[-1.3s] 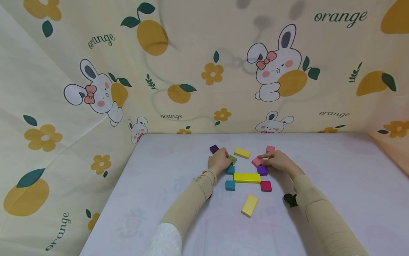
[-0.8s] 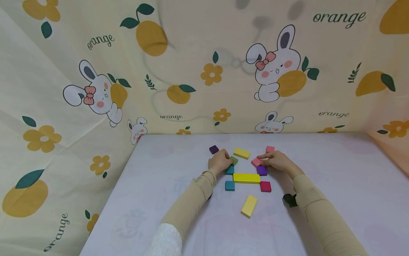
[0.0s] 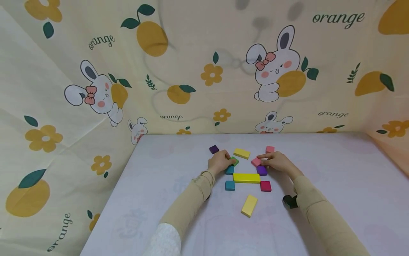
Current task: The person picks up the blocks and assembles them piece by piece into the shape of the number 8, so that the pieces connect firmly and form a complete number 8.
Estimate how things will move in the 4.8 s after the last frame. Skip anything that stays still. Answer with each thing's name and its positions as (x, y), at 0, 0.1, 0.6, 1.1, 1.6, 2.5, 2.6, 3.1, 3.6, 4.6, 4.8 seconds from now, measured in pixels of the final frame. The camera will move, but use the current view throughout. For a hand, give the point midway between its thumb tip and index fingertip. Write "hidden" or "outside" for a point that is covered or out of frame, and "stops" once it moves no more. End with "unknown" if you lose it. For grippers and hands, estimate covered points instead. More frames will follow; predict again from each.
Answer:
right hand: (263, 160) (263, 160) (263, 159) (260, 157) (252, 151) stops

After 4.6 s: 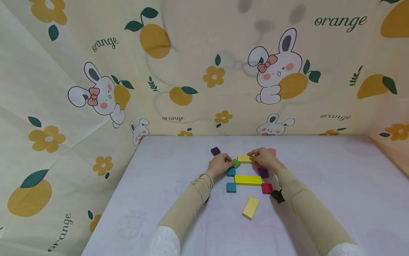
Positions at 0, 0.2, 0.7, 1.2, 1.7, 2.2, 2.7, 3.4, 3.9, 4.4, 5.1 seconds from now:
pink square block: (273, 151) (273, 151) (272, 152) (271, 152) (272, 152) (273, 154) (278, 163) (282, 179) (283, 194) (281, 201) (272, 202)
right hand: (253, 157) (252, 156) (259, 152) (276, 150) (279, 151) (279, 154) (284, 162) (289, 179) (289, 193) (286, 200) (278, 201)

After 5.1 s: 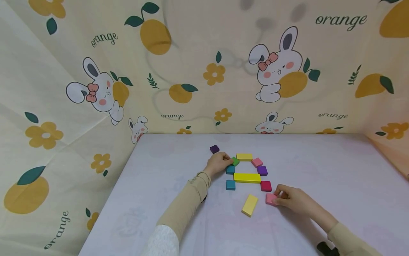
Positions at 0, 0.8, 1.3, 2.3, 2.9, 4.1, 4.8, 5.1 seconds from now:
dark purple square block: (215, 149) (215, 149) (215, 149) (215, 149) (215, 150) (212, 157) (210, 169) (210, 171)
left hand: (235, 160) (235, 161) (235, 161) (217, 149) (215, 146) (213, 156) (211, 167) (211, 170)

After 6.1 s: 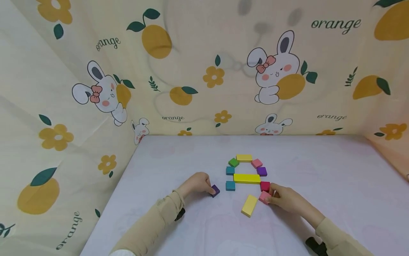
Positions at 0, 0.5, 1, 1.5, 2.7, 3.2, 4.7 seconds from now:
dark purple square block: (215, 191) (225, 197) (233, 197) (235, 195) stops
left hand: (215, 191) (225, 197) (233, 197) stops
right hand: (271, 198) (270, 198) (270, 198) (271, 198) (271, 198) (262, 199) (253, 205)

